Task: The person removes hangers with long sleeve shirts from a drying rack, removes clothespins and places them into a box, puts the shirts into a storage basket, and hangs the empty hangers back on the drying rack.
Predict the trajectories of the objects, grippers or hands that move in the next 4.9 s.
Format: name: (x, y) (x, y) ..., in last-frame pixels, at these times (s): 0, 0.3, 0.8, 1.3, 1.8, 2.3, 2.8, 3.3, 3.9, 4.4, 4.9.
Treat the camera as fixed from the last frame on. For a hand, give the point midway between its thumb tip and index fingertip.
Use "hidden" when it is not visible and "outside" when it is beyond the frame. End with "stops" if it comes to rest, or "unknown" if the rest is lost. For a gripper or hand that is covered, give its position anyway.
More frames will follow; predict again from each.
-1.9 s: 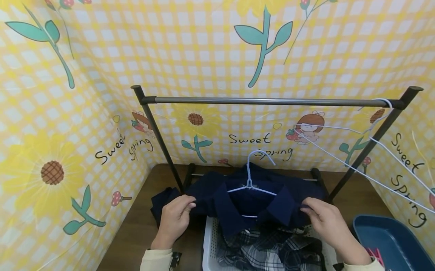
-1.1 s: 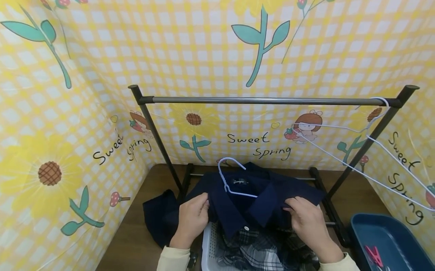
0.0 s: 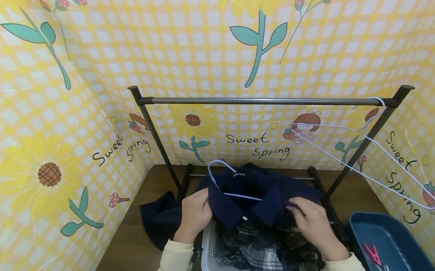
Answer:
light blue wire hanger: (223, 193) (219, 194) (215, 198) (209, 197) (210, 196) (223, 204) (235, 201) (246, 198) (256, 194) (264, 188) (273, 155)
left hand: (205, 197) (200, 198) (198, 196) (200, 196) (199, 194) (211, 199) (208, 200) (206, 201) (194, 203) (182, 199) (177, 200)
right hand: (278, 204) (289, 201) (299, 195) (294, 199) (289, 198) (277, 206) unknown

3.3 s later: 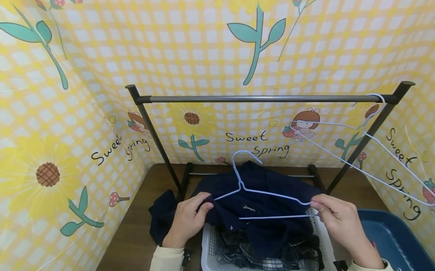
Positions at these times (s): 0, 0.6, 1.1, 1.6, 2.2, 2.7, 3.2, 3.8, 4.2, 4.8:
navy long sleeve shirt: (247, 206) (244, 207) (240, 206) stops
light blue wire hanger: (243, 197) (254, 193) (264, 187) (272, 153) (264, 126) (267, 142) (271, 148) stops
left hand: (205, 200) (193, 202) (181, 199) (177, 199) (176, 201) (177, 202) (177, 203) (181, 204) (180, 206) (192, 209)
right hand: (302, 202) (316, 199) (326, 196) (326, 175) (301, 157) (300, 160) (302, 168) (271, 199) (250, 226) (280, 215)

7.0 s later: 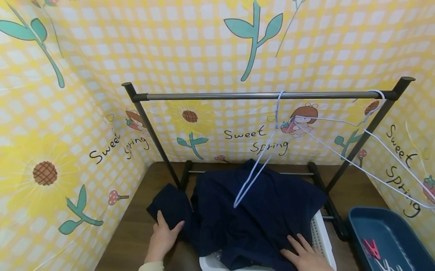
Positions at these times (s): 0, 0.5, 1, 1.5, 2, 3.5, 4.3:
navy long sleeve shirt: (248, 215) (248, 214) (256, 214) (259, 216) (259, 217) (256, 217) (252, 216)
right hand: (274, 262) (273, 264) (273, 263) (272, 262) (273, 264) (282, 185) (259, 243)

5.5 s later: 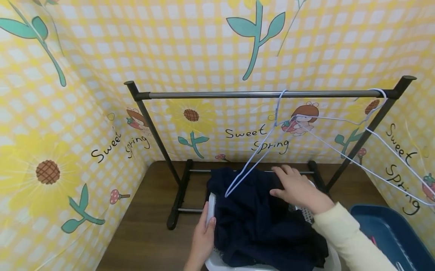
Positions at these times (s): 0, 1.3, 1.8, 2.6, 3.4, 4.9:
navy long sleeve shirt: (260, 217) (259, 219) (259, 216) (263, 217) (261, 229) hidden
right hand: (263, 180) (266, 188) (280, 219) (263, 187) (261, 211) unknown

